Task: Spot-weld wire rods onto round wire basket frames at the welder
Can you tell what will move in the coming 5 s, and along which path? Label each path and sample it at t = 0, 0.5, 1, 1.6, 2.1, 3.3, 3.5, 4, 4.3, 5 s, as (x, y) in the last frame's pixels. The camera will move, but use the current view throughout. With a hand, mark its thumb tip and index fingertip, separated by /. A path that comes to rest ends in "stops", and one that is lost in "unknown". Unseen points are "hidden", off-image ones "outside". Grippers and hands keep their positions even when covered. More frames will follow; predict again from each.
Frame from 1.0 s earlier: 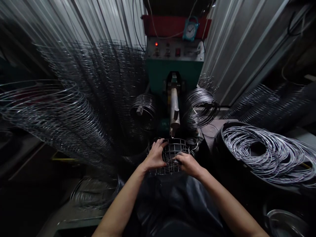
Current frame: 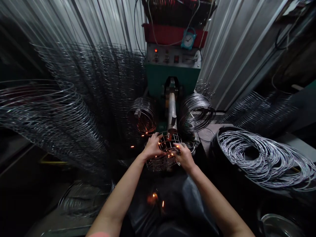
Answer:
round wire basket: (165, 151) (167, 145) (163, 141) (171, 159) (170, 155) (168, 143) (166, 141) (165, 147) (168, 159) (170, 154)
wire grid welding jig: (165, 154) (167, 148) (164, 143) (171, 161) (170, 158) (168, 146) (167, 144) (166, 151) (168, 161) (170, 157)
left hand: (164, 154)/(164, 135) (165, 146)/(163, 130) (154, 154)/(147, 138) (161, 169)/(162, 149) (162, 163)/(163, 143) (164, 144)/(160, 130) (158, 154)/(150, 131) (157, 156)/(149, 140) (163, 166)/(160, 147) (165, 158)/(163, 141)
right hand: (173, 150)/(173, 145) (198, 174)/(197, 172) (192, 181)/(192, 177) (173, 165)/(167, 162) (175, 163)/(170, 160) (192, 164)/(191, 162) unknown

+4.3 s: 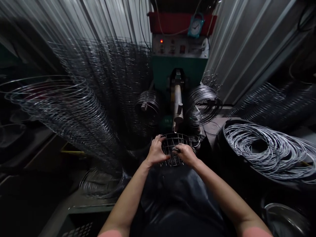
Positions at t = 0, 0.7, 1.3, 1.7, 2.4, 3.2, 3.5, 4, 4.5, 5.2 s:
round wire basket: (174, 149) (176, 145) (174, 141) (174, 135) (172, 133) (173, 152) (173, 150) (173, 146) (173, 143) (177, 140)
wire grid welding jig: (174, 151) (176, 147) (174, 143) (175, 137) (173, 136) (173, 154) (173, 153) (173, 148) (173, 145) (176, 143)
left hand: (169, 156)/(166, 138) (171, 148)/(169, 133) (172, 141)/(169, 128) (172, 135)/(166, 123) (165, 143)/(155, 131) (168, 158)/(168, 139) (169, 156)/(169, 137) (171, 148)/(170, 132) (172, 141)/(171, 128) (172, 140)/(170, 127)
right hand: (174, 150)/(172, 150) (180, 149)/(174, 147) (178, 140)/(179, 134) (195, 156)/(194, 154) (199, 177)/(197, 174) (173, 154)/(171, 154) (176, 156)/(173, 153) (177, 148)/(174, 147) (177, 141)/(174, 137) (193, 163)/(191, 163)

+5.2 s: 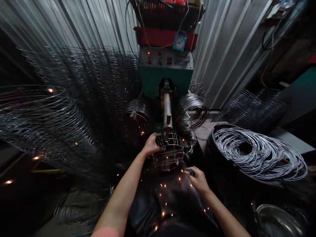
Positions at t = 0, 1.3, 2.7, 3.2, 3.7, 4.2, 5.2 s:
round wire basket: (168, 148) (165, 145) (133, 178) (70, 202) (75, 204) (81, 205) (81, 205)
wire grid welding jig: (168, 151) (165, 147) (167, 153) (168, 149) (164, 151) (148, 160) (169, 188)
left hand: (163, 148)/(160, 135) (162, 143)/(159, 131) (131, 165)/(139, 168) (43, 198)/(51, 192) (102, 200)/(99, 201) (95, 195)/(106, 172) (146, 146)/(143, 139)
right hand: (186, 171)/(184, 171) (187, 170)/(185, 171) (174, 138)/(176, 142) (170, 146)/(173, 147) (167, 150)/(170, 150) (176, 153)/(175, 157) unknown

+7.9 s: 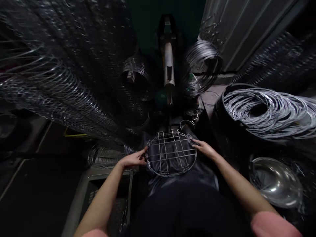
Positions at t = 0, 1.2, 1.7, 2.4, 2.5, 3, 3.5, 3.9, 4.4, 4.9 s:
wire ring with cross rods: hidden (104, 140) (169, 148) (171, 150) (171, 151) (170, 151) (173, 152) (173, 146) (172, 149) (172, 150)
steel wire ring: hidden hidden hidden hidden hidden hidden hidden (203, 66) (217, 102) (172, 152)
right hand: (191, 146)/(190, 140) (194, 131)/(194, 121) (191, 133)/(188, 129) (189, 136)/(186, 132) (188, 138)/(186, 132) (195, 154)/(191, 138) (205, 70)/(207, 62) (219, 45)/(215, 49) (244, 80)/(234, 74) (187, 132)/(186, 133)

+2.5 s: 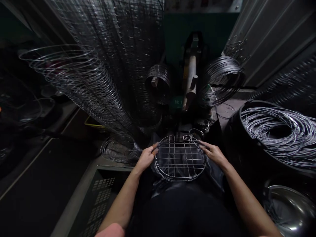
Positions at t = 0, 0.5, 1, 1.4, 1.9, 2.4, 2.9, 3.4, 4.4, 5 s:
wire grid welding jig: (180, 157) (180, 157) (181, 158) (182, 153) (182, 155) (181, 157) (181, 156) (179, 156) (181, 157) (175, 146)
wire ring with cross rods: (180, 156) (180, 156) (181, 158) (182, 152) (182, 154) (181, 155) (181, 155) (180, 155) (181, 156) (175, 146)
steel wire ring: hidden hidden hidden (225, 79) (237, 116) (181, 157) (181, 156) (179, 156) (181, 157) hidden
left hand: (159, 149)/(160, 143) (164, 169)/(157, 144) (165, 169)/(155, 143) (164, 163)/(157, 142) (163, 162)/(159, 142) (155, 146)/(157, 144) (160, 150)/(161, 144) (157, 164)/(159, 148) (189, 138)/(192, 135) (167, 144)/(178, 120)
right hand: (200, 147)/(198, 141) (205, 164)/(203, 147) (227, 84)/(229, 77) (245, 62)/(239, 66) (270, 99)/(259, 92) (199, 141)/(197, 142) (203, 151)/(201, 146) (203, 155)/(201, 149) (214, 142)/(214, 141) (212, 149)/(211, 147)

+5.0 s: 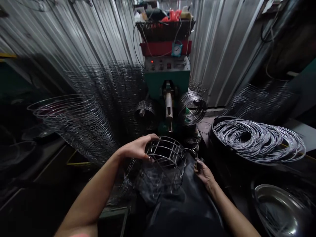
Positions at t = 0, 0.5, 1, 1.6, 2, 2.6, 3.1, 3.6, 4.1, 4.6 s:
wire grid welding jig: (160, 161) (159, 150) (165, 149) (166, 146) (166, 145) (166, 138) (165, 135) (165, 144) (172, 147) (172, 147)
wire ring with cross rods: (160, 161) (159, 150) (165, 149) (166, 146) (166, 145) (166, 138) (165, 135) (165, 144) (172, 147) (172, 147)
left hand: (153, 160)/(160, 139) (159, 158)/(160, 140) (164, 155)/(164, 138) (165, 151)/(165, 135) (166, 147)/(165, 132) (166, 140)/(163, 127) (161, 144)/(156, 126) (157, 151)/(152, 137) (165, 155)/(166, 139) (166, 154)/(165, 138)
right hand: (197, 162)/(196, 160) (187, 165)/(183, 163) (172, 152)/(168, 151) (173, 150)/(170, 149) (172, 144)/(170, 143) (177, 134)/(175, 134) (191, 151)/(190, 150) (194, 158)/(194, 157) (175, 152)/(172, 153) (177, 154)/(170, 150)

